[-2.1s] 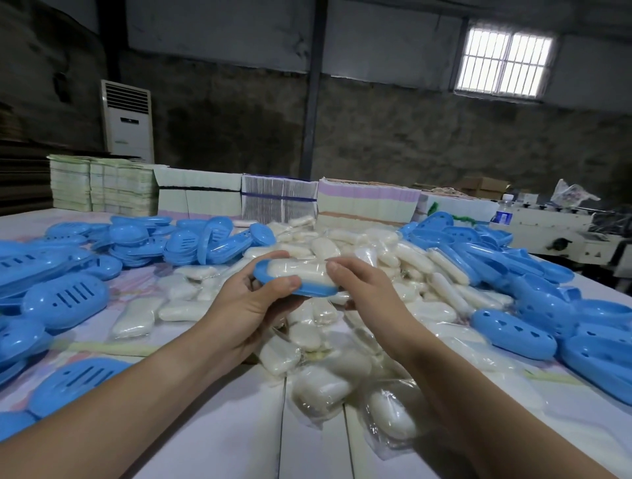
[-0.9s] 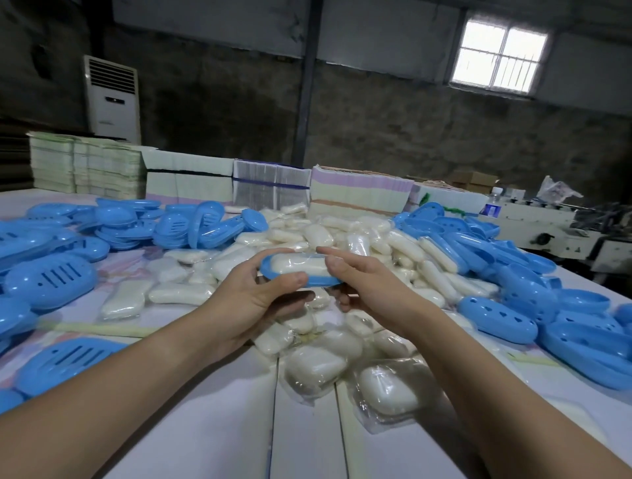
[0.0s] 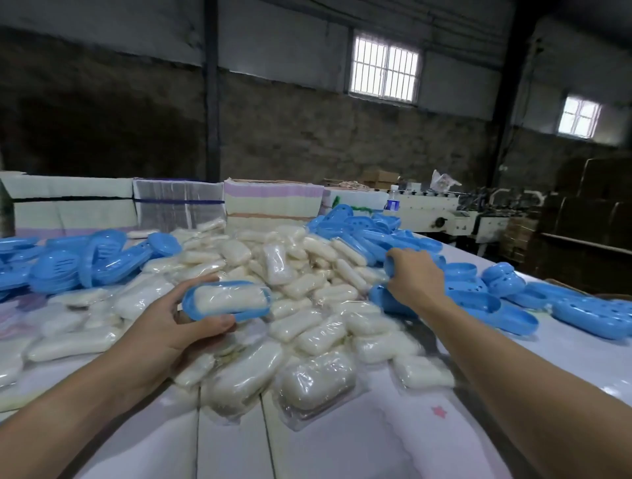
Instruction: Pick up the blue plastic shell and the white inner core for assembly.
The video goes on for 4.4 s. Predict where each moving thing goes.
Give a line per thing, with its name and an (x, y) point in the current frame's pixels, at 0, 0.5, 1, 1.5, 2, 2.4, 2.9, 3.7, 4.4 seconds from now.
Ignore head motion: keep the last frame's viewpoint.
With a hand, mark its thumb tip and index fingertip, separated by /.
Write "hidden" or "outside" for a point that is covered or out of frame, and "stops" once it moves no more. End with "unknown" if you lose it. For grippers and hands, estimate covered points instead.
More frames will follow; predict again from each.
white wrapped soap bar: (230, 298) (223, 294) (209, 302) hidden hidden hidden hidden hidden hidden
blue perforated soap box lid: (415, 265) (260, 250) (232, 293) (224, 297) (222, 288) (215, 298) (224, 304) (224, 294) (222, 291)
left hand: (232, 331)/(228, 280) (225, 322)/(220, 277) (236, 316)/(230, 286) (227, 299)/(237, 299) (218, 291)/(230, 295) (225, 295)/(234, 298) (227, 299)/(241, 305) (213, 276)/(204, 272) (216, 276)/(201, 266)
right hand: (397, 275)/(391, 260) (282, 244)/(275, 226) (249, 273)/(238, 260) (233, 304)/(222, 273) (233, 291)/(223, 266) (232, 293)/(220, 267) (237, 298)/(219, 279) (234, 280)/(225, 259) (229, 277)/(222, 263)

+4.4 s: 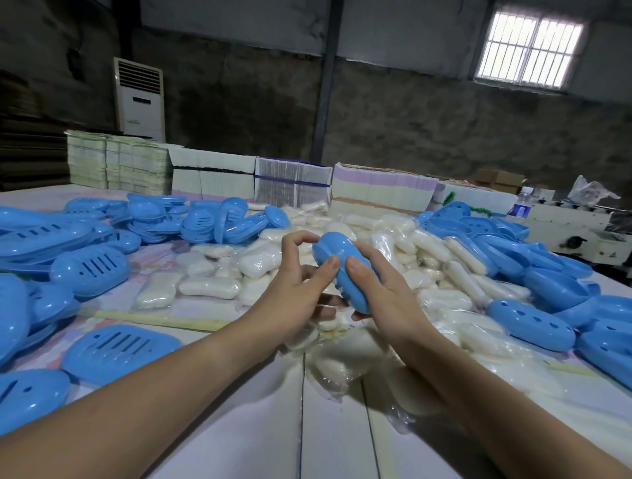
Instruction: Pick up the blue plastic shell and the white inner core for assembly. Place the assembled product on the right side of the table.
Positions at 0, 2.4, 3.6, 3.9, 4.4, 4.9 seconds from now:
blue slotted soap box base: (342, 278) hidden outside hidden hidden hidden
blue perforated soap box lid: (349, 268) hidden outside hidden hidden hidden

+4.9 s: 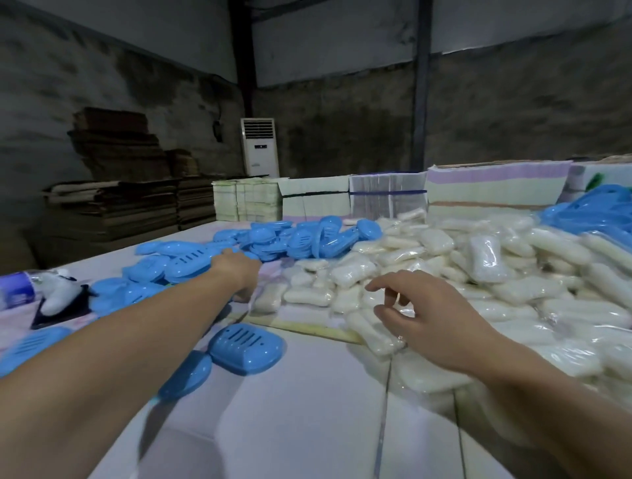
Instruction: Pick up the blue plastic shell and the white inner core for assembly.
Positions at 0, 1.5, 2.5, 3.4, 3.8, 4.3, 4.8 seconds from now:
blue slotted soap box base: hidden (406, 310) (425, 289) (418, 285) (415, 286) (432, 290) (442, 289)
white wrapped soap bar: hidden hidden (513, 266) (433, 277) (423, 283) (433, 287) (438, 288)
left hand: (238, 292)/(248, 272) (429, 336)/(423, 277) (440, 317)/(423, 256) (444, 313)/(418, 257) (434, 310)/(411, 256) (446, 324)/(427, 253) (454, 324)/(436, 271)
right hand: (377, 306)/(362, 290) (509, 317)/(479, 301) (526, 234)/(522, 214) (460, 272)/(461, 257) (456, 288)/(450, 276) (472, 288)/(463, 279) (515, 263)/(502, 251)

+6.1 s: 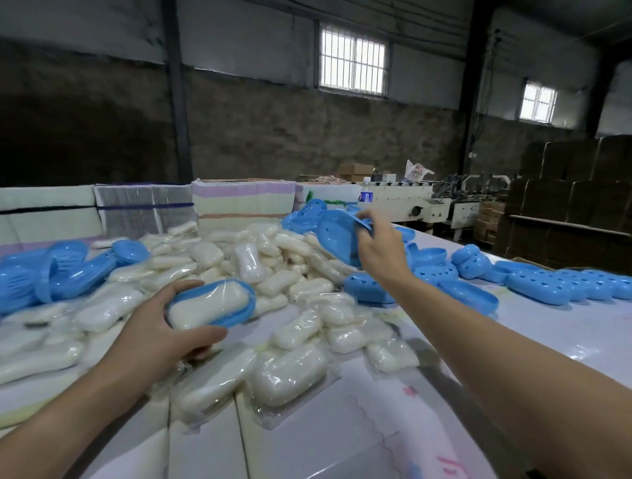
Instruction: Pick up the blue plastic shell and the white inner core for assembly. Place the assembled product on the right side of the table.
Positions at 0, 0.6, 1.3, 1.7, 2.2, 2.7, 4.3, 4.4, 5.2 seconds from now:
blue slotted soap box base: (213, 306) (195, 304) (197, 309) (202, 313) (207, 300) (208, 306) hidden hidden (529, 293)
white wrapped soap bar: (208, 305) (190, 298) (178, 299) hidden hidden hidden hidden hidden hidden
blue perforated soap box lid: (343, 237) (209, 280) (202, 291) (195, 301) (197, 292) (199, 297) hidden hidden (531, 283)
left hand: (226, 335)/(210, 284) (213, 310)/(204, 291) (208, 298)/(210, 297) (216, 294)/(212, 297) (195, 282)/(196, 280) (203, 284)/(193, 284) unknown
right hand: (363, 226)/(353, 220) (216, 295)/(206, 255) (212, 298)/(197, 269) (209, 308)/(192, 276) (207, 322)/(205, 265) (207, 325)/(204, 280) unknown

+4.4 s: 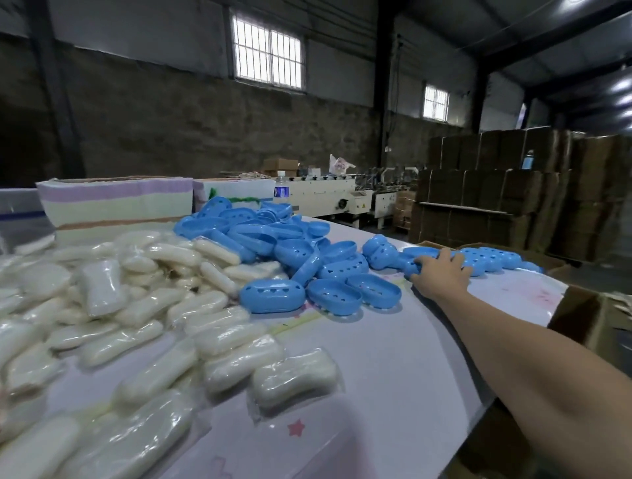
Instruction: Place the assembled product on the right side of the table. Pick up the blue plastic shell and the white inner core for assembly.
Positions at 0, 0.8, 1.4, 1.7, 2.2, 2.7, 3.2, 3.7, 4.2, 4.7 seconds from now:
white wrapped soap bar: hidden hidden hidden hidden hidden hidden hidden hidden (22, 383) (49, 277)

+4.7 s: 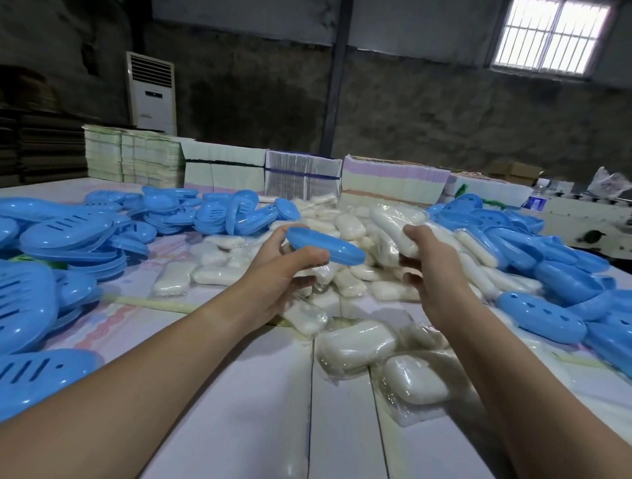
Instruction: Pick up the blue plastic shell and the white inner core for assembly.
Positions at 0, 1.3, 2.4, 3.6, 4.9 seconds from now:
blue slotted soap box base: (325, 246) (342, 263) (379, 277) (359, 263) (340, 256)
white wrapped soap bar: (396, 230) (339, 248) (368, 263) (351, 253) (331, 242)
blue perforated soap box lid: hidden hidden (563, 260) (440, 183) (367, 261)
left hand: (327, 255)/(317, 231) (341, 270)/(337, 242) (367, 299)/(350, 245) (357, 282)/(338, 247) (350, 265)/(344, 250)
right hand: (400, 226)/(392, 240) (360, 256)/(349, 252) (541, 263)/(539, 257) (455, 187)/(447, 206) (372, 260)/(357, 226)

